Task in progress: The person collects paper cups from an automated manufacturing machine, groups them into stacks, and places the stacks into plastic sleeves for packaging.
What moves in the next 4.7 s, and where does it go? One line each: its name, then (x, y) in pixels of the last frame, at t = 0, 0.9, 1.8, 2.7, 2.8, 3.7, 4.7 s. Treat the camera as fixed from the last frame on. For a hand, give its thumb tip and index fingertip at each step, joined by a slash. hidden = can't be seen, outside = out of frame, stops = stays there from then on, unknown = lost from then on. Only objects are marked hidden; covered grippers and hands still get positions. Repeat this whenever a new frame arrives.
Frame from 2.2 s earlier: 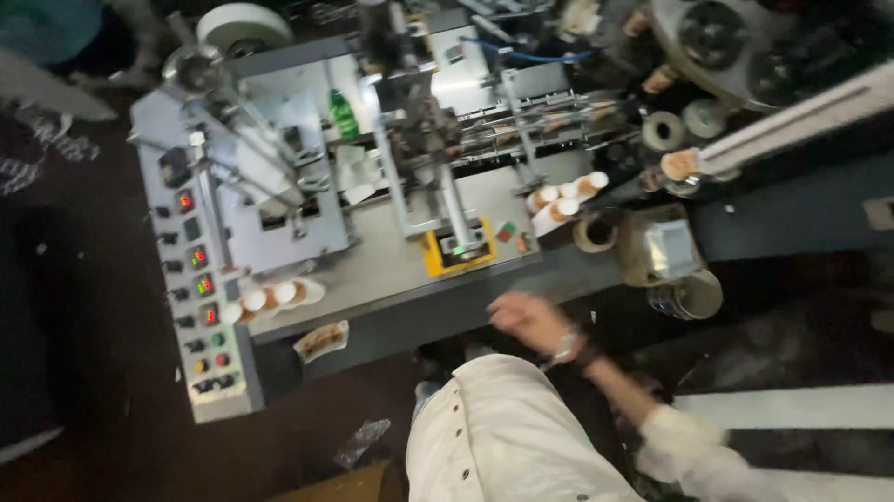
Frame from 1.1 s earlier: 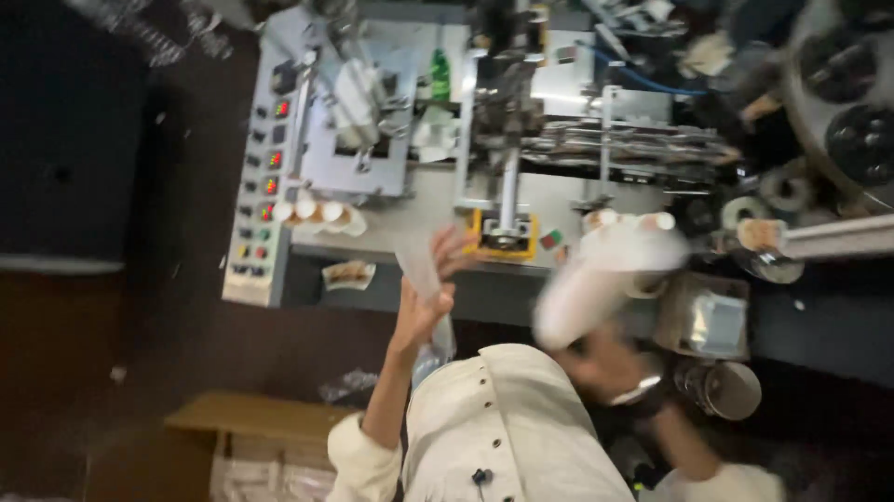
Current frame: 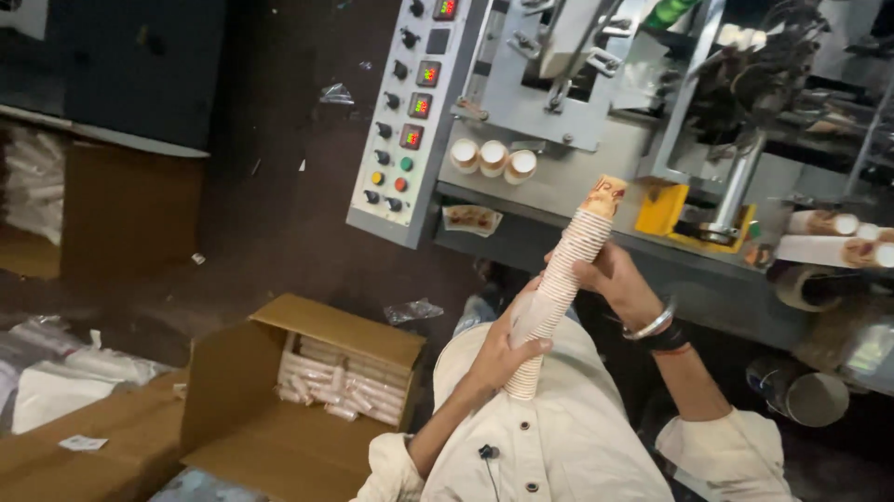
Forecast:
bundle of clear plastic sleeves: (528, 318) (464, 298) (484, 302) (442, 260) (450, 257) (406, 253) (414, 250)
green plastic bottle with blue nozzle: (670, 11) (670, 11) (670, 11) (670, 11) (670, 11) (670, 11) (681, 44)
long stack of paper cups: (564, 283) (480, 303) (527, 283) (484, 270) (491, 269) (448, 258) (458, 253)
left hand: (553, 347)/(538, 281) (493, 317)/(471, 266) (505, 331)/(507, 291) (479, 274)/(476, 262) (487, 273)/(486, 260) (442, 259)/(449, 251) (449, 254)/(451, 249)
right hand: (577, 266)/(564, 238) (527, 194)/(555, 164) (551, 267)/(554, 241) (551, 206)/(587, 183) (554, 223)/(586, 199) (611, 155)/(664, 126) (702, 17)/(721, 4)

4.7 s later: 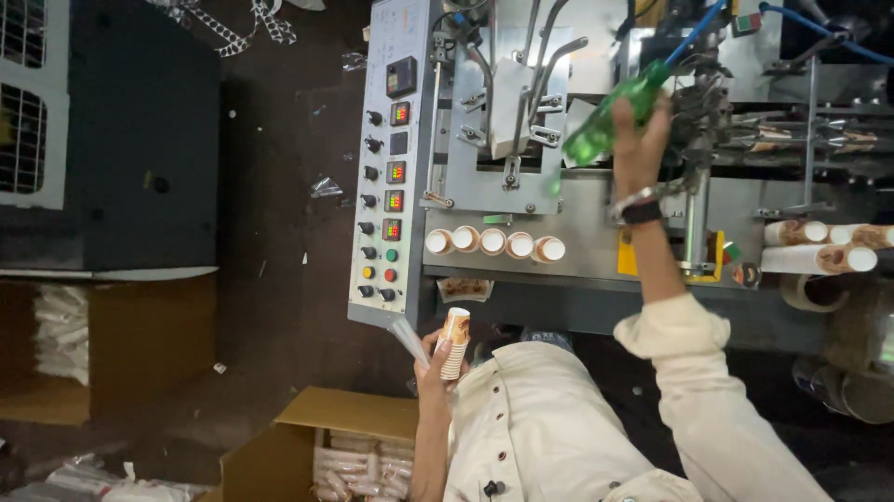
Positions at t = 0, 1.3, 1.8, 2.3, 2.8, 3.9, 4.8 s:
bundle of clear plastic sleeves: (412, 343) (418, 350) (416, 347) (401, 352) (434, 330) (593, 332) (605, 349)
green plastic bottle with blue nozzle: (612, 119) (594, 174) (591, 173) (620, 36) (607, 70) stops
long stack of paper cups: (453, 343) (457, 352) (456, 349) (441, 351) (480, 341) outside hidden
long stack of paper cups: (817, 259) (817, 259) (817, 259) (817, 259) (817, 259) (773, 240) (845, 312)
left hand: (445, 342)/(447, 333) (451, 349)/(453, 341) (450, 346)/(452, 339) (435, 348)/(440, 339) (463, 338)/(477, 324) (626, 348)/(627, 345) (631, 353)/(634, 343)
right hand: (620, 104)/(636, 84) (606, 152)/(601, 159) (601, 152)/(599, 158) (600, 41)/(640, 22) (622, 222)/(639, 192) (887, 244)/outside (798, 321)/(830, 299)

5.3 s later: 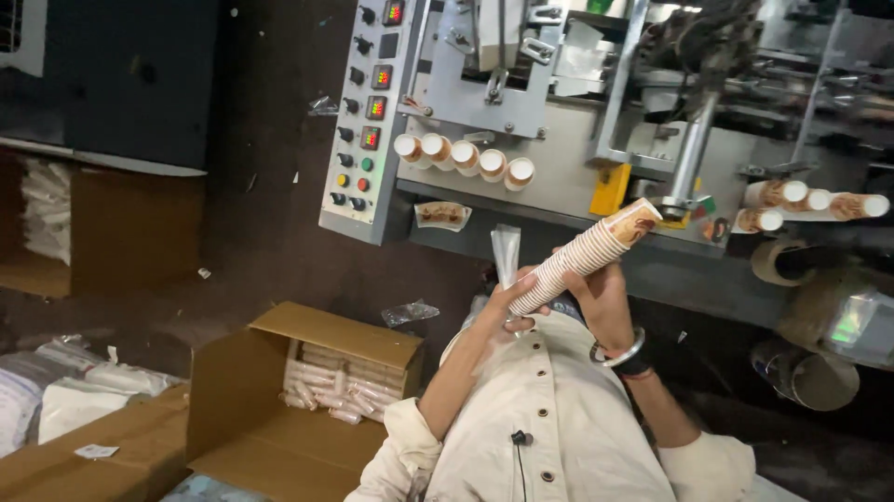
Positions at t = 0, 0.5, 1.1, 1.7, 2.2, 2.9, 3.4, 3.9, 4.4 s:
bundle of clear plastic sleeves: (506, 262) (427, 277) (422, 277) (475, 252) (549, 267) (593, 266) (546, 251) (570, 257) (532, 255)
long stack of paper cups: (584, 257) (467, 283) (462, 285) (516, 280) (829, 251) hidden hidden hidden hidden
short stack of paper cups: hidden (560, 191) (551, 178) (544, 168) stops
left hand: (531, 276)/(547, 272) (457, 284)/(467, 270) (449, 283)/(459, 271) (490, 260)/(525, 257) (530, 255)/(561, 253) (607, 291)/(562, 232) (566, 263)/(562, 257) (597, 286)/(571, 252) (563, 259)/(566, 258)
right hand: (568, 274)/(578, 246) (536, 203)/(563, 189) (536, 182)/(559, 157) (510, 291)/(529, 252) (782, 236)/(827, 233) (624, 262)/(621, 241) (588, 260)/(584, 256) (594, 258)/(587, 252) (590, 250)/(576, 245)

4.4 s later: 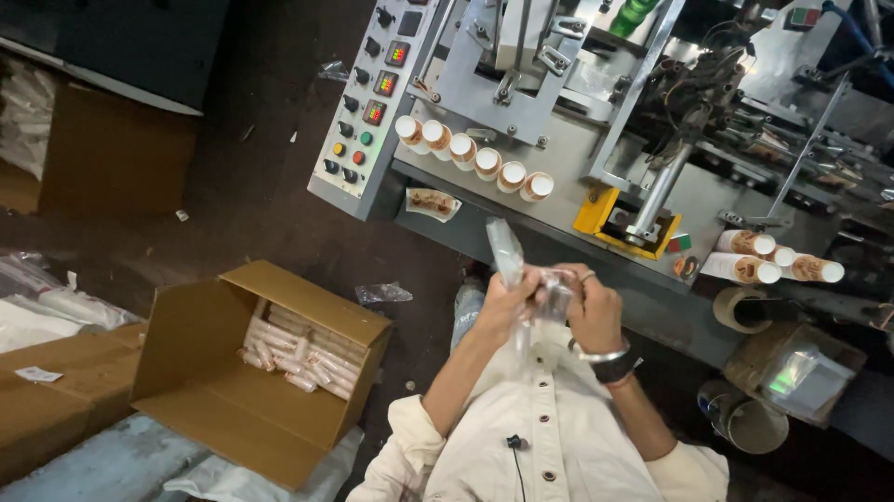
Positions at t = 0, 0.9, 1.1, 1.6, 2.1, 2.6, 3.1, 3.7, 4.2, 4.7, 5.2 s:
bundle of clear plastic sleeves: (510, 272) (513, 227) (509, 246) (486, 261) (408, 323) (422, 285) (453, 240) (522, 243) (545, 295) (515, 228) (510, 240)
short stack of paper cups: (511, 177) (511, 177) (511, 177) (511, 177) (511, 177) (511, 177) (511, 177) (511, 177) (511, 177) (531, 185) (494, 306)
short stack of paper cups: (535, 187) (535, 187) (538, 208) (482, 353) (408, 387) hidden hidden hidden hidden hidden hidden
clear plastic sleeve: (553, 298) (551, 211) (541, 210) (485, 344) (406, 385) hidden hidden hidden hidden hidden hidden
clear plastic sleeve: hidden hidden hidden hidden hidden hidden (486, 252) (546, 275) (508, 335) (546, 181) (498, 305)
left hand: (539, 283)/(542, 281) (532, 204)/(531, 203) (517, 214)/(516, 216) (502, 279)/(504, 282) (407, 347)/(403, 347) (437, 319)/(389, 278) (466, 250)/(475, 259) (548, 257)/(553, 261) (525, 303)/(529, 299) (518, 194)/(519, 195) (522, 261)/(531, 256)
right hand: (567, 279)/(555, 271) (566, 177)/(566, 170) (539, 196)/(541, 187) (509, 288)/(499, 299) (442, 299)/(436, 289) (442, 288)/(448, 289) (496, 240)/(498, 248) (580, 255)/(573, 255) (540, 315)/(526, 299) (538, 171)/(540, 163) (535, 258)/(510, 261)

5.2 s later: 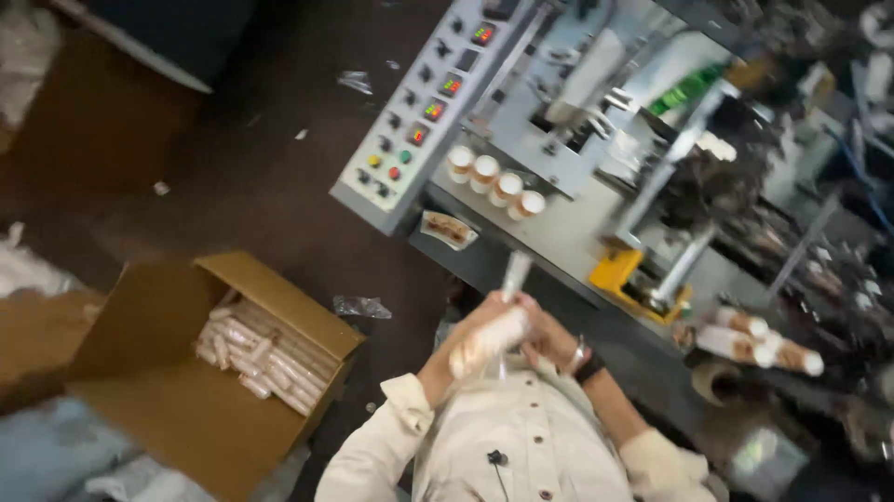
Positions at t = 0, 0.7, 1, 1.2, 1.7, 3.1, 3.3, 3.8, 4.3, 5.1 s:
bundle of clear plastic sleeves: (513, 282) (378, 376) (396, 341) (437, 303) (514, 297) (477, 332) (472, 256) (467, 269) (434, 301) (437, 315)
short stack of paper cups: (525, 205) (525, 205) (525, 205) (525, 205) (525, 205) (525, 205) (525, 205) (482, 293) (425, 347) hidden
short stack of paper cups: (487, 343) (365, 436) hidden hidden hidden hidden hidden hidden hidden hidden
clear plastic sleeve: (490, 342) (362, 434) hidden hidden hidden hidden hidden hidden hidden hidden
clear plastic sleeve: hidden hidden hidden hidden (530, 317) (444, 341) (500, 300) (483, 289) (431, 337) hidden
left hand: (521, 303)/(529, 300) (383, 395)/(376, 387) (397, 370)/(379, 328) (446, 337)/(414, 278) (514, 314)/(511, 308) (483, 343)/(487, 343) (497, 272)/(502, 277) (480, 273)/(488, 276) (447, 316)/(455, 316) (444, 340)/(444, 328)
right hand: (536, 304)/(509, 302) (453, 332)/(447, 320) (435, 335)/(430, 325) (447, 310)/(445, 310) (548, 309)/(547, 310) (493, 351)/(484, 338) (538, 282)/(532, 278) (506, 266)/(507, 259) (480, 304)/(468, 308) (445, 322)/(443, 315)

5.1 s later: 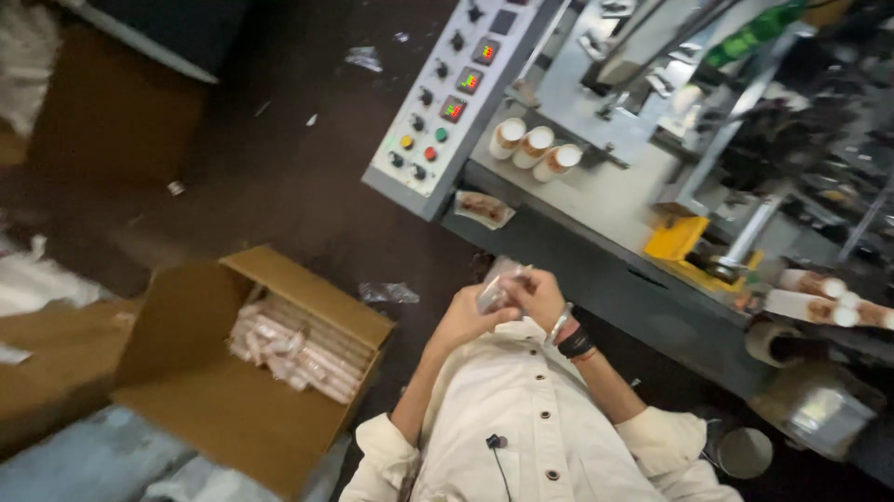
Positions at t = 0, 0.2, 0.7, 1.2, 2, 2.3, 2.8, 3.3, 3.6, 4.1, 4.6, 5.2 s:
bundle of clear plastic sleeves: (496, 284) (537, 264) (539, 243) (528, 231) (534, 209) (519, 223) (529, 235) (376, 331) (516, 332) (541, 341) (588, 298) (541, 246)
short stack of paper cups: (557, 162) (557, 162) (557, 162) (557, 162) (573, 174) (507, 276) (514, 305) hidden hidden hidden hidden hidden
long stack of paper cups: (810, 308) (810, 308) (810, 308) (810, 308) (810, 308) (810, 308) (810, 308) (810, 308) (832, 312) (734, 370) (607, 318) (553, 282)
clear plastic sleeve: hidden hidden (562, 285) (547, 283) (580, 169) (513, 272) (527, 299) hidden hidden hidden hidden hidden
left hand: (511, 310)/(507, 298) (541, 280)/(536, 286) (556, 259)/(568, 267) (550, 265)/(546, 272) (547, 180)/(548, 179) (547, 244)/(550, 251) (533, 270)/(525, 271) (390, 355)/(376, 340) (523, 348)/(511, 345) (543, 351)/(534, 348) (606, 327)/(596, 293) (564, 283)/(549, 224)
right hand: (503, 291)/(499, 284) (558, 271)/(557, 265) (606, 262)/(590, 255) (586, 260)/(579, 277) (585, 170)/(585, 155) (549, 242)/(529, 246) (579, 256)/(567, 248) (835, 324)/(878, 340) (813, 290)/(836, 305) (713, 355)/(738, 356) (580, 345)/(580, 326) (629, 236)/(598, 216)

